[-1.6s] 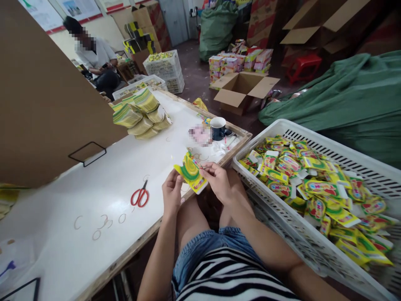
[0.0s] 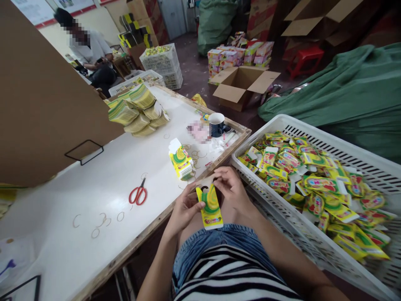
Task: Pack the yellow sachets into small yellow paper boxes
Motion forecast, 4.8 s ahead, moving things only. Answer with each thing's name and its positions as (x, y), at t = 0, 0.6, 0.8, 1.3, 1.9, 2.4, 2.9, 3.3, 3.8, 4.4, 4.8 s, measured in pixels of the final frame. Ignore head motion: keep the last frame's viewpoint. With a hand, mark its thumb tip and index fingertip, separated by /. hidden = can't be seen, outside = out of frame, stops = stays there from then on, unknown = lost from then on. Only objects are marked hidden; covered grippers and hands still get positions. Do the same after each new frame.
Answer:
small yellow paper box: (180, 158) (180, 158) (180, 158) (181, 158) (181, 158) (183, 167) (186, 189) (191, 190) (198, 184) (207, 202) (206, 208)
left hand: (206, 204)/(202, 183) (208, 200)/(204, 182) (215, 201)/(212, 183) (188, 174)/(182, 162) (183, 174)/(176, 164) (174, 175)/(170, 164) (185, 194)/(195, 181) (193, 190)/(198, 183) (198, 191)/(196, 186) (205, 206)/(198, 188) (203, 205)/(198, 191)
right hand: (215, 181)/(212, 176) (209, 193)/(206, 182) (215, 188)/(210, 182) (226, 170)/(222, 167) (195, 161)/(193, 160) (199, 167)/(198, 166) (198, 189)/(198, 187) (199, 193)/(198, 192) (201, 190)/(201, 194) (210, 194)/(205, 176) (209, 197)/(203, 188)

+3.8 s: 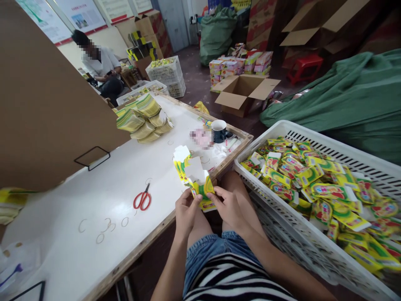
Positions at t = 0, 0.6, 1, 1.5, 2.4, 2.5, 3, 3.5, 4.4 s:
small yellow paper box: (202, 188) (211, 206) (210, 212) (214, 209) (217, 205) (220, 206) (320, 169) hidden hidden
small yellow paper box: (182, 162) (182, 162) (182, 162) (182, 162) (182, 162) (182, 162) (185, 164) (222, 182) (214, 200)
left hand: (203, 195)/(200, 190) (209, 211)/(203, 193) (207, 209)/(203, 195) (213, 213)/(203, 186) (215, 207)/(210, 188) (218, 207)/(214, 189) (194, 182)/(191, 171) (216, 216)/(225, 207) (211, 197)/(213, 192)
right hand: (205, 195)/(205, 199) (214, 199)/(209, 181) (213, 202)/(207, 192) (217, 192)/(213, 180) (216, 195)/(212, 185) (219, 192)/(214, 186) (277, 176)/(275, 174) (230, 188)/(228, 183) (218, 201)/(218, 201)

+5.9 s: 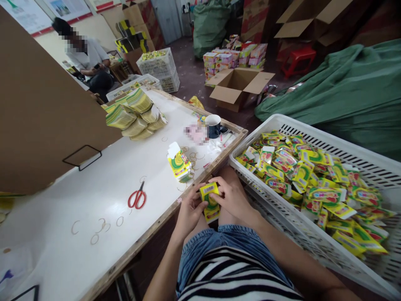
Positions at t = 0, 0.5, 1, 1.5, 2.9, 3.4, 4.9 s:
small yellow paper box: (179, 161) (179, 161) (178, 159) (215, 181) (209, 199) (213, 207) (214, 202)
left hand: (210, 202)/(206, 185) (213, 201)/(210, 183) (180, 175)/(183, 173) (205, 203)/(204, 189) (207, 204)/(200, 184) (211, 208)/(206, 186) (211, 201)/(207, 184)
right hand: (213, 194)/(208, 183) (217, 188)/(210, 182) (233, 179)/(227, 176) (221, 186)/(222, 181) (214, 196)/(211, 183) (219, 189)/(214, 183) (216, 191)/(211, 182)

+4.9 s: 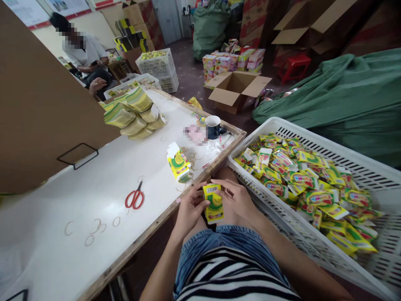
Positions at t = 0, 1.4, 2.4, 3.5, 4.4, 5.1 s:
small yellow paper box: (178, 161) (204, 184) (208, 196) (213, 202) hidden hidden
left hand: (211, 201)/(207, 184) (194, 196)/(191, 181) (205, 201)/(195, 180) (210, 201)/(205, 183) (180, 172)/(181, 167) (184, 178)/(183, 167)
right hand: (215, 191)/(210, 182) (215, 186)/(212, 184) (211, 195)/(210, 178) (212, 192)/(210, 183) (244, 179)/(242, 176) (186, 169)/(184, 160)

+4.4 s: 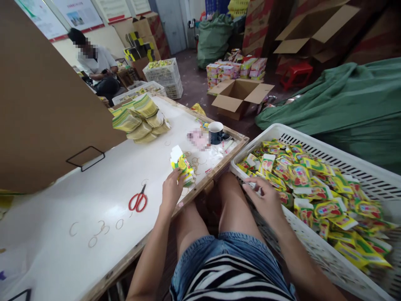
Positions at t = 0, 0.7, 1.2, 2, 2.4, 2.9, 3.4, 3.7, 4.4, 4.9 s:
small yellow paper box: (181, 164) (181, 162) (182, 164) (180, 161) (191, 163) (193, 178) (201, 179) (202, 189) (213, 199) (217, 206)
left hand: (184, 175)/(185, 170) (188, 181)/(187, 171) (186, 182)/(189, 176) (179, 175)/(181, 173) (189, 189)/(193, 183) (183, 178)/(186, 180) (189, 180)/(192, 175) (198, 194)/(208, 189) (209, 204)/(203, 181) (214, 212)/(207, 187)
right hand: (247, 183)/(245, 181) (190, 172)/(188, 164) (197, 172)/(192, 169) (191, 166)/(188, 165) (193, 167)/(194, 172) (201, 180)/(200, 181) (209, 183)/(210, 181) (210, 188)/(210, 188) (218, 196)/(213, 182) (222, 192)/(215, 181)

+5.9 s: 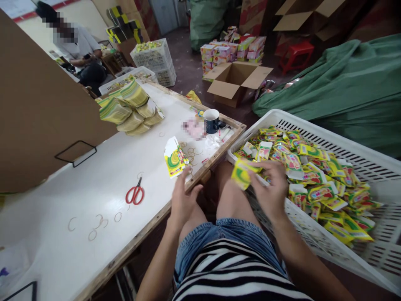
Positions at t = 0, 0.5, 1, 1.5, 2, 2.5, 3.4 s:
small yellow paper box: (175, 157) (195, 168) (199, 196) (201, 185) (210, 202) (209, 199) (209, 198)
left hand: (200, 185)/(190, 167) (189, 196)/(196, 185) (194, 200)/(205, 188) (201, 192)/(186, 175) (207, 202)/(200, 181) (207, 197)/(205, 181) (207, 197)/(204, 181)
right hand: (246, 171)/(248, 167) (213, 181)/(207, 180) (207, 195)/(209, 191) (208, 191)/(211, 184) (213, 186)/(212, 188) (210, 192)/(206, 180) (210, 191)/(210, 180)

